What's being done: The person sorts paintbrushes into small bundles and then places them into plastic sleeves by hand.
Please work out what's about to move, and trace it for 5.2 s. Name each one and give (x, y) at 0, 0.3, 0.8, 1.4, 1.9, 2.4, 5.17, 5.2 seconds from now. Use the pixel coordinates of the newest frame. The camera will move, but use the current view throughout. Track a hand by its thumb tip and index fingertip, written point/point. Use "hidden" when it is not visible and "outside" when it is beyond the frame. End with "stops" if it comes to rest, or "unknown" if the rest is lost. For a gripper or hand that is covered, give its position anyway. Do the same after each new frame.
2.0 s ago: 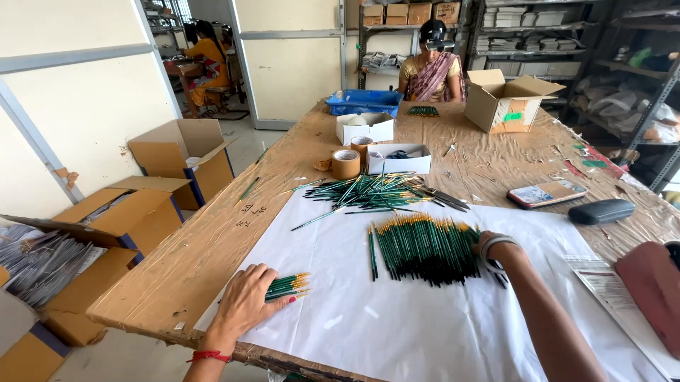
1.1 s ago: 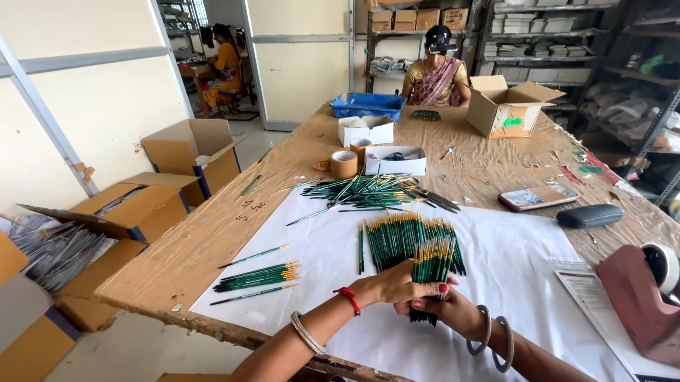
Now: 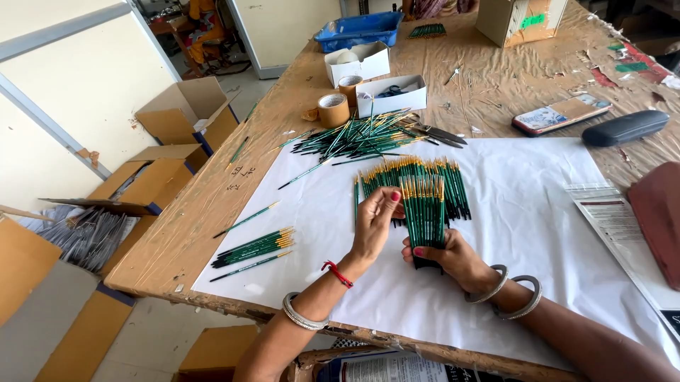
bundle of green paintbrushes: (425, 221) (425, 220) (430, 220) (423, 214) (421, 220) (393, 210) (278, 226) (278, 226)
left hand: (392, 194)/(404, 195) (412, 202)/(409, 199) (420, 204)/(415, 209) (409, 197)/(413, 197) (420, 202)/(423, 212) (419, 204)/(408, 221) (273, 208)/(273, 209) (274, 209)/(275, 210)
right hand: (416, 250)/(407, 243) (418, 249)/(407, 242) (422, 248)/(409, 236) (422, 249)/(405, 231) (421, 253)/(406, 240) (433, 235)/(419, 233) (477, 178)/(479, 176) (477, 178)/(479, 176)

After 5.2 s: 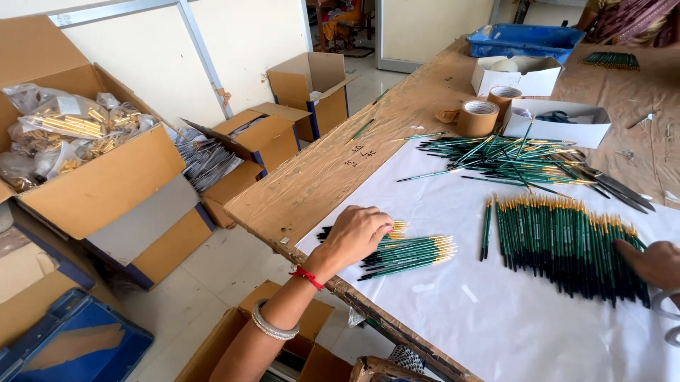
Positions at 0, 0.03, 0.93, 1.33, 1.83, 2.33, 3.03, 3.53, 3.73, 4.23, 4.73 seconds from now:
bundle of green paintbrushes: (635, 265) (635, 265) (656, 297) (583, 305) (577, 305) (576, 305) (554, 301) (567, 306) (572, 301) (572, 298) (563, 314)
left hand: (390, 225)/(388, 225) (390, 227)/(390, 228) (389, 252)/(388, 255) (381, 251)/(381, 249) (379, 255)/(378, 249) (377, 252)/(377, 245) (496, 188)/(497, 151) (544, 258)/(551, 254) (490, 220)/(491, 212) (415, 226)/(419, 225) (569, 345)/(563, 328)
right hand: (633, 268)/(635, 265) (633, 268)/(635, 265) (662, 276)/(651, 273) (539, 331)/(527, 320) (532, 331)/(520, 319) (532, 332)/(521, 319) (512, 333)/(501, 318) (527, 333)/(511, 311) (529, 333)/(511, 312) (532, 328)/(519, 310) (525, 339)/(514, 323)

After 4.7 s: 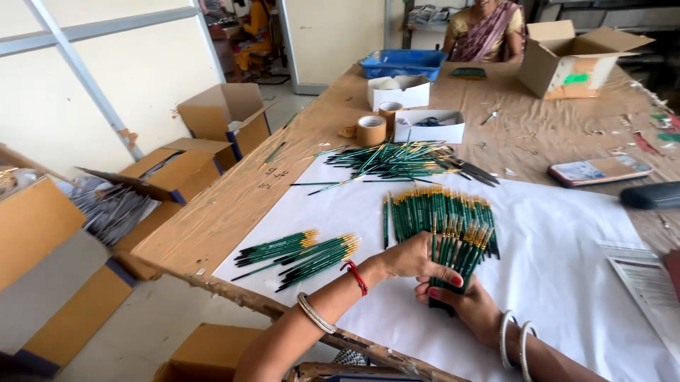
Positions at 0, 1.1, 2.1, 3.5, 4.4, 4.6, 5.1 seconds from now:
left hand: (458, 283)/(455, 273) (465, 284)/(477, 272) (458, 280)/(462, 276) (461, 291)/(474, 275) (446, 240)/(441, 233) stops
right hand: (434, 291)/(426, 282) (433, 292)/(435, 274) (434, 292)/(441, 263) (433, 293)/(427, 286) (435, 288)/(426, 280) (436, 289)/(428, 281) (439, 286)/(426, 272)

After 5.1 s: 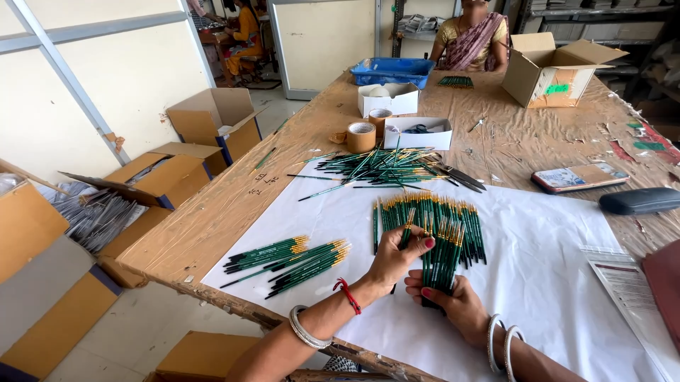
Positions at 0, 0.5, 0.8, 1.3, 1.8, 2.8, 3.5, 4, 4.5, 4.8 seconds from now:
bundle of green paintbrushes: (440, 263) (435, 260) (428, 258) (422, 254) (398, 269) (356, 278) (356, 271) (355, 278) stops
bundle of green paintbrushes: hidden hidden hidden hidden hidden hidden (511, 196) (529, 297) (497, 306) (492, 301)
left hand: (431, 241)/(429, 241) (433, 242)/(432, 241) (445, 254)/(442, 253) (444, 259)/(441, 259) (407, 283)/(402, 285) (368, 289)/(352, 270) (374, 288)/(356, 266) (455, 304)/(459, 291) (511, 348)/(514, 337) (504, 342)/(510, 333)
right hand: (426, 290)/(414, 276) (424, 291)/(409, 274) (424, 295)/(411, 277) (425, 297)/(411, 277) (444, 252)/(432, 252) (482, 218)/(498, 225) (503, 215)/(502, 220) (492, 315)/(481, 312) (473, 338)/(471, 323) (471, 338)/(476, 311)

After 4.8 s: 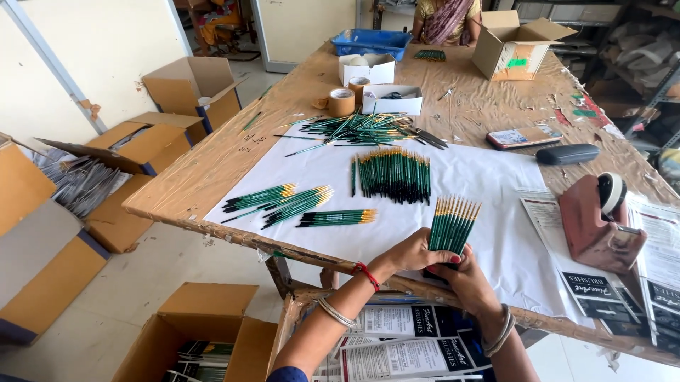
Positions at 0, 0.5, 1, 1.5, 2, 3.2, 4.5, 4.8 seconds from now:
bundle of green paintbrushes: (448, 233) (447, 235) (447, 240) (452, 242) (458, 246) (458, 245) (443, 238) (441, 235)
left hand: (455, 261)/(461, 255) (448, 249)/(452, 241) (436, 222)/(436, 219) (451, 226)/(447, 227) (442, 225)/(440, 226) (454, 225)/(459, 224) (447, 217)/(452, 227) (467, 236)/(468, 236)
right hand: (432, 264)/(436, 244) (430, 265)/(424, 261) (430, 267)/(421, 259) (434, 267)/(423, 255) (436, 268)/(426, 255) (435, 271)/(426, 257) (440, 273)/(428, 254) (436, 275)/(423, 256)

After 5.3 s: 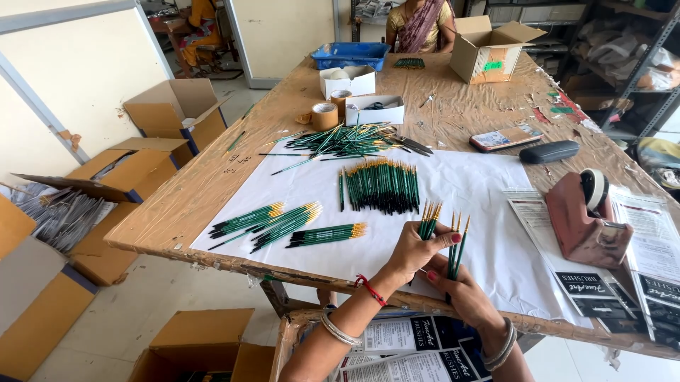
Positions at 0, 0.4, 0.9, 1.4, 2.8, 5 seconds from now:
bundle of green paintbrushes: (433, 236) (433, 236) (441, 282) (452, 236) (388, 260) (388, 260)
bundle of green paintbrushes: hidden hidden hidden hidden (414, 196) (455, 198)
left hand: (458, 237)/(456, 239) (460, 241)/(457, 241) (456, 309)/(453, 309) (470, 248)/(459, 233) (270, 275)/(279, 283) unknown
right hand: (431, 280)/(418, 254) (431, 277)/(419, 256) (445, 265)/(432, 248) (435, 274)/(427, 263) (410, 185)/(426, 190) (438, 193)/(454, 196)

